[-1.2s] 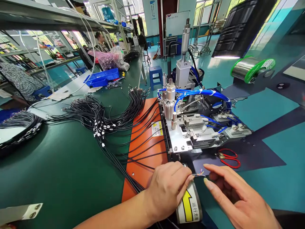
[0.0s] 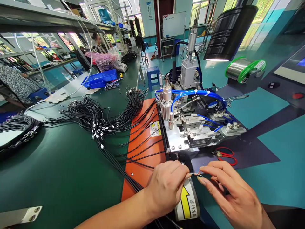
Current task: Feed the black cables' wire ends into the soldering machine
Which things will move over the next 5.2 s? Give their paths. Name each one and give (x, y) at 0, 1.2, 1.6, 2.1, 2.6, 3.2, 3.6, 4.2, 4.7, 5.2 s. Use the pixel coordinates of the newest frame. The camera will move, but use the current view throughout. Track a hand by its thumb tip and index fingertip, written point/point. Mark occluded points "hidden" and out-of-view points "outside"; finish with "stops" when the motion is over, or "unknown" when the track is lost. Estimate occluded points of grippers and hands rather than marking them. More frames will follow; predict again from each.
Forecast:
black cable with colored wire ends: (193, 174) (193, 175) (193, 175) (192, 176) (192, 175) (192, 175) (191, 175) (192, 175) (191, 174) (189, 183)
left hand: (189, 175)/(188, 178) (188, 176)/(188, 180) (188, 176)/(188, 180) (188, 176)/(187, 180) (188, 176)/(187, 180) (188, 176)/(187, 180) (188, 175)/(187, 179) (188, 175)/(188, 179) (188, 175)/(187, 179) (182, 181)/(185, 188)
right hand: (205, 180)/(200, 173) (204, 180)/(203, 176) (204, 182)/(204, 176) (206, 183)/(200, 174) (208, 186)/(200, 172) (204, 181)/(201, 174) (204, 182)/(200, 175) (206, 185)/(202, 180) (200, 184)/(198, 184) (200, 179)/(193, 177)

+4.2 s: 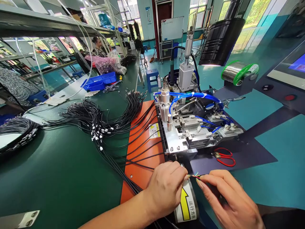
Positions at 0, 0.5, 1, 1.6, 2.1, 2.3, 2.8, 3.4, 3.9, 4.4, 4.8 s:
black cable with colored wire ends: (191, 176) (189, 175) (188, 184) (187, 183) (186, 176) (184, 170) (180, 166) stops
left hand: (187, 177)/(186, 180) (186, 176)/(185, 180) (181, 182)/(183, 189) (182, 182)/(184, 190) (180, 178)/(181, 181) (173, 174)/(182, 170) (168, 170)/(176, 168) stops
right hand: (204, 186)/(201, 181) (199, 185)/(196, 185) (199, 180)/(191, 178) (196, 182)/(197, 191) (192, 173)/(194, 184) (190, 166)/(191, 176) (186, 162)/(186, 170) stops

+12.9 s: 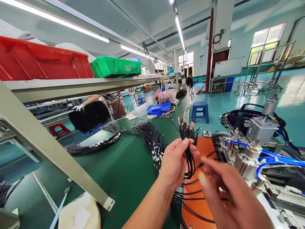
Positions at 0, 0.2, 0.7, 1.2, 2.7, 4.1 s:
bunch of black cables with USB plugs: (187, 145) (185, 148) (182, 154) (181, 154) (177, 158) (174, 160)
left hand: (191, 139)/(194, 142) (190, 149)/(193, 154) (186, 150)/(184, 149) (187, 151)/(186, 149) (188, 149)/(191, 151) (179, 143)/(188, 148)
right hand: (198, 167)/(199, 151) (184, 143)/(186, 143) (188, 151)/(183, 150) (189, 156)/(184, 157) (187, 161)/(179, 158) (183, 159)/(184, 169)

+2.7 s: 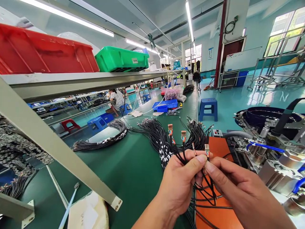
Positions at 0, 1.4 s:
left hand: (209, 156)/(210, 157) (196, 146)/(205, 153)
right hand: (205, 168)/(194, 163) (202, 167)/(202, 178)

